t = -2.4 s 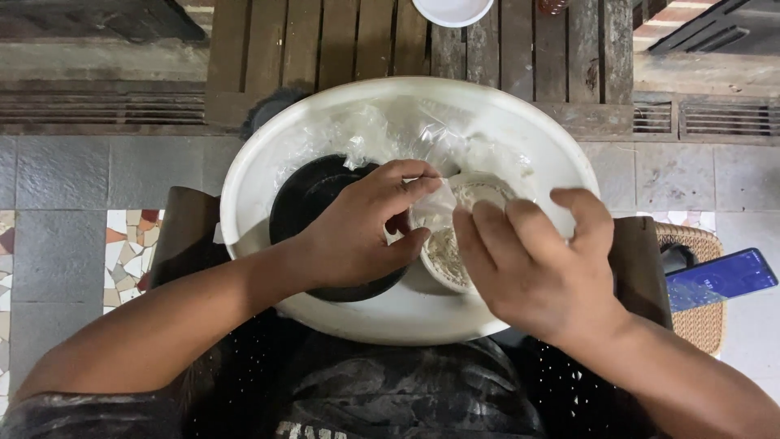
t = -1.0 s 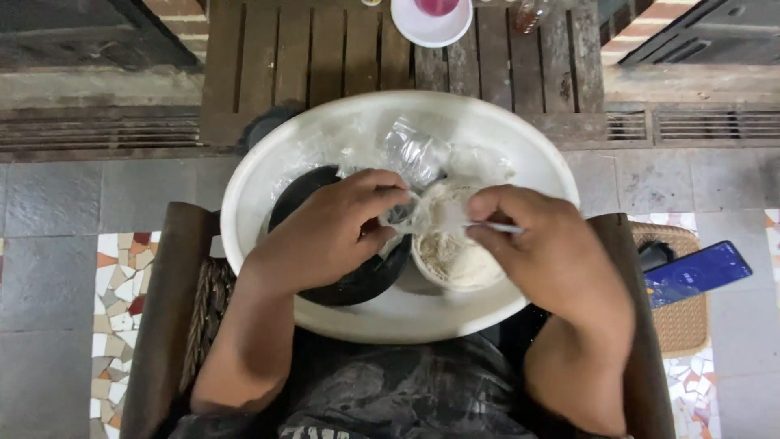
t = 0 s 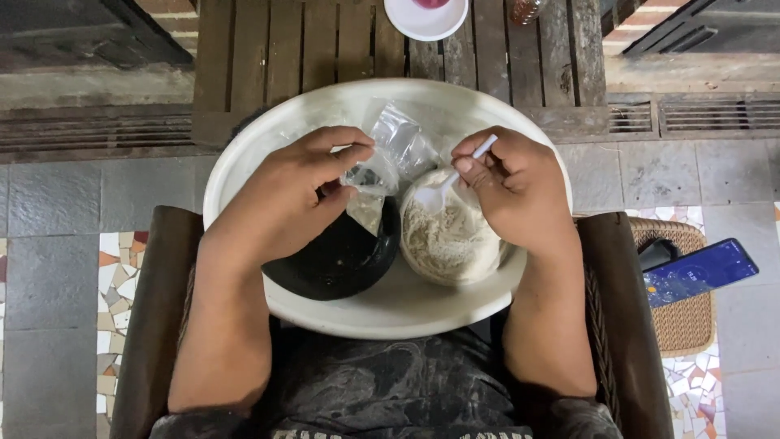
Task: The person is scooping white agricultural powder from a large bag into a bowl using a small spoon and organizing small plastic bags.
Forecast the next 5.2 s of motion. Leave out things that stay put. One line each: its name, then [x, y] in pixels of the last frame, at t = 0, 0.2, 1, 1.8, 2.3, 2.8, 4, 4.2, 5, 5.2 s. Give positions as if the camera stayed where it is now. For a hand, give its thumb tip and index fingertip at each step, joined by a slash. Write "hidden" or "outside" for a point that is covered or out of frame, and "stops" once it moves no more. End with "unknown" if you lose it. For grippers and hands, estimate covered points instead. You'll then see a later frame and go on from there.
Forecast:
white plastic spoon: [452, 177] [443, 169] [471, 167] [471, 160] stops
small clear plastic bag with powder: [368, 189] [358, 180] [366, 206] [367, 212] [358, 220] [353, 220] [371, 198] [360, 213] [358, 217] [353, 216]
left hand: [349, 189]/[373, 152] [339, 176]/[356, 140] [350, 207]/[388, 181] [353, 204]/[382, 182] [332, 210]/[326, 216] [355, 220]/[336, 222] [361, 204]/[338, 188] [353, 203]/[331, 194] [334, 227]/[356, 201] [336, 217]/[352, 197]
right hand: [461, 160]/[458, 160] [452, 150]/[448, 150] [486, 155]/[486, 148] [384, 241]/[381, 214] [380, 250]/[376, 258] [349, 272]/[352, 251] [393, 183]/[393, 174] [363, 214]/[352, 208] [363, 224]/[377, 228] [363, 224]/[379, 231]

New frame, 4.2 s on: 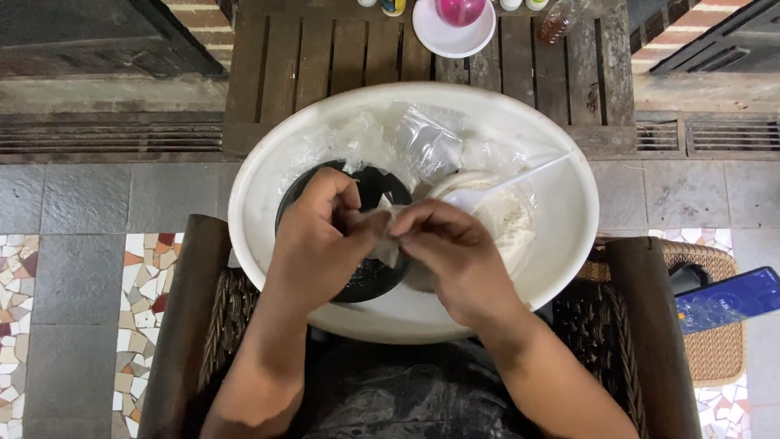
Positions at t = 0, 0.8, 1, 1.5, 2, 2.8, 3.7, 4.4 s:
white plastic spoon: [502, 184] [502, 184] [502, 184] [502, 184] [502, 184] [502, 184] [498, 192] [497, 199]
left hand: [380, 223]/[359, 213] [360, 245]/[383, 221] [364, 237]/[380, 217] [367, 233]/[386, 221] [361, 239]/[379, 233] [365, 244]/[396, 220] [359, 247]/[397, 217] [374, 245]/[397, 222]
right hand: [392, 235]/[381, 229] [388, 243]/[402, 246] [389, 243]/[403, 250] [418, 244]/[400, 239] [416, 253]/[395, 251] [391, 285]/[382, 256] [542, 183]/[535, 177] [518, 192]/[526, 154]

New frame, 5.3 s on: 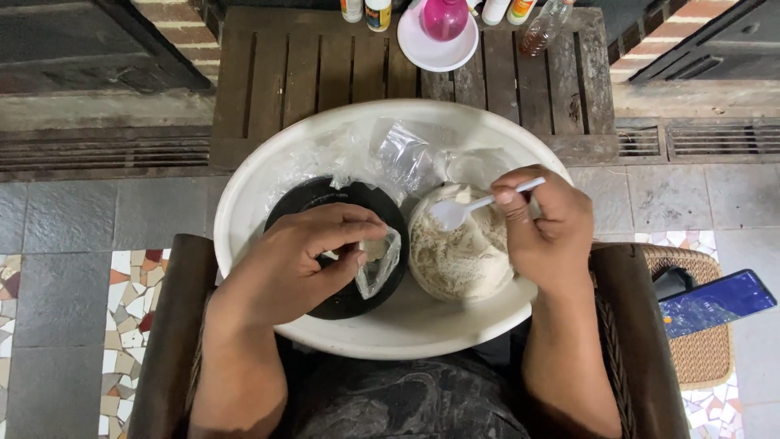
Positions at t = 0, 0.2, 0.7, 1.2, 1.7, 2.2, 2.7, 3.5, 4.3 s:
white plastic spoon: [484, 201] [487, 206] [487, 206] [486, 203] [485, 203] [482, 204] [483, 203] [502, 202] [506, 208]
right hand: [501, 188]/[497, 191] [505, 194]/[501, 201] [505, 197]/[504, 195] [505, 190]/[503, 192] [505, 192]/[503, 193] [500, 193]/[498, 192] [499, 191]/[498, 193] [531, 183]/[525, 186] [548, 182]/[536, 196]

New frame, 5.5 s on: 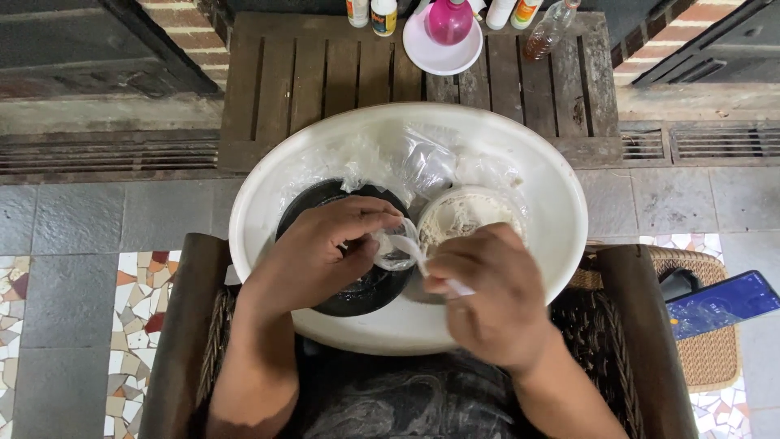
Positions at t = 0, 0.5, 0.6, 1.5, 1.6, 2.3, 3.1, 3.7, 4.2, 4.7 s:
white plastic spoon: [425, 263] [495, 205] [487, 206] [499, 201] [491, 203] [492, 208] [423, 245] [423, 259] [516, 233] [503, 198]
left hand: [374, 239]/[402, 225] [381, 242]/[398, 225] [388, 250]/[402, 227] [382, 242]/[397, 216] [380, 239]/[393, 219] [383, 242]/[392, 222] [377, 250]/[396, 233] [383, 247]/[400, 218] [388, 238]/[404, 211] [382, 246]/[397, 215]
right hand: [449, 266]/[432, 278] [515, 192]/[510, 195] [505, 194]/[502, 196] [522, 187]/[520, 188] [513, 190]/[509, 192] [513, 194]/[509, 197] [438, 251]/[433, 250] [431, 250]/[418, 255] [560, 236]/[553, 220] [530, 182]/[523, 188]

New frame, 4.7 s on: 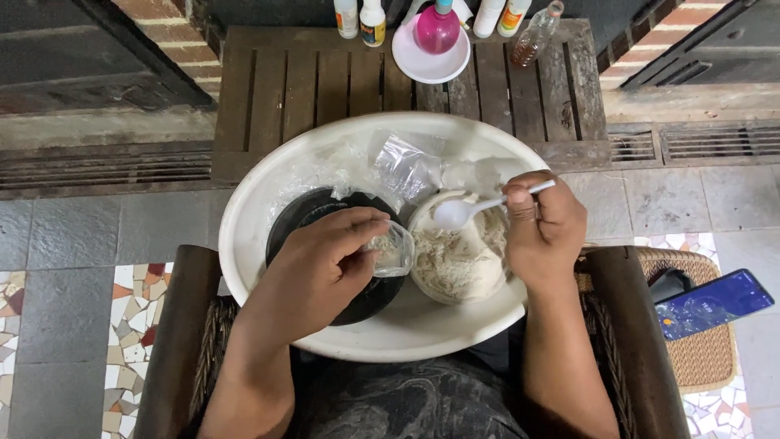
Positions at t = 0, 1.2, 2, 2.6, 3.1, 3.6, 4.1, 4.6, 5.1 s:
white plastic spoon: [491, 202] [484, 196] [477, 206] [480, 204] [485, 202] [505, 202] [463, 231] [456, 249] [494, 206]
left hand: [372, 253]/[387, 222] [379, 248]/[398, 226] [374, 241]/[391, 222] [375, 249]/[390, 225] [384, 249]/[398, 221] stops
right hand: [516, 187]/[510, 192] [503, 184]/[498, 188] [493, 196]/[490, 200] [497, 196]/[494, 202] [502, 193]/[499, 197] [531, 186]/[524, 193] [480, 222]/[479, 221] [472, 243]/[470, 262] [517, 195]/[513, 199]

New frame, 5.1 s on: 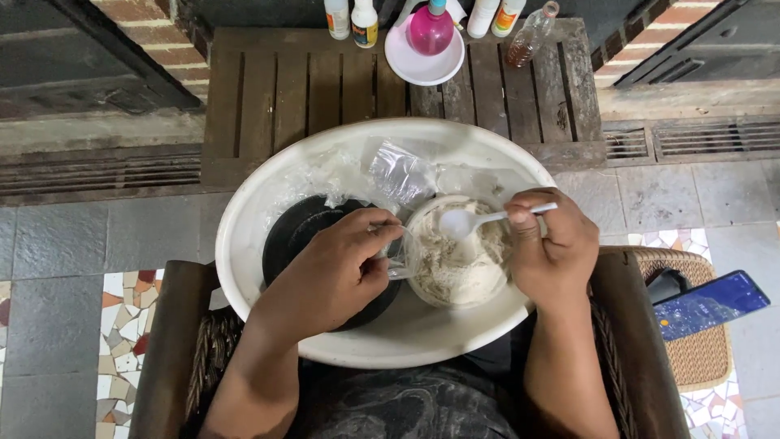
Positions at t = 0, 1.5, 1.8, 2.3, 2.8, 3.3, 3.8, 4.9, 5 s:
white plastic spoon: [495, 216] [486, 216] [484, 216] [485, 215] [506, 218] [418, 267] [503, 222] [492, 215] [493, 214]
right hand: [518, 205]/[513, 208] [506, 207]/[501, 210] [503, 207]/[497, 210] [503, 205]/[499, 209] [534, 203]/[526, 210] [469, 270]/[435, 291] [528, 215]/[519, 213] [513, 206]/[508, 210] [515, 205]/[511, 208]

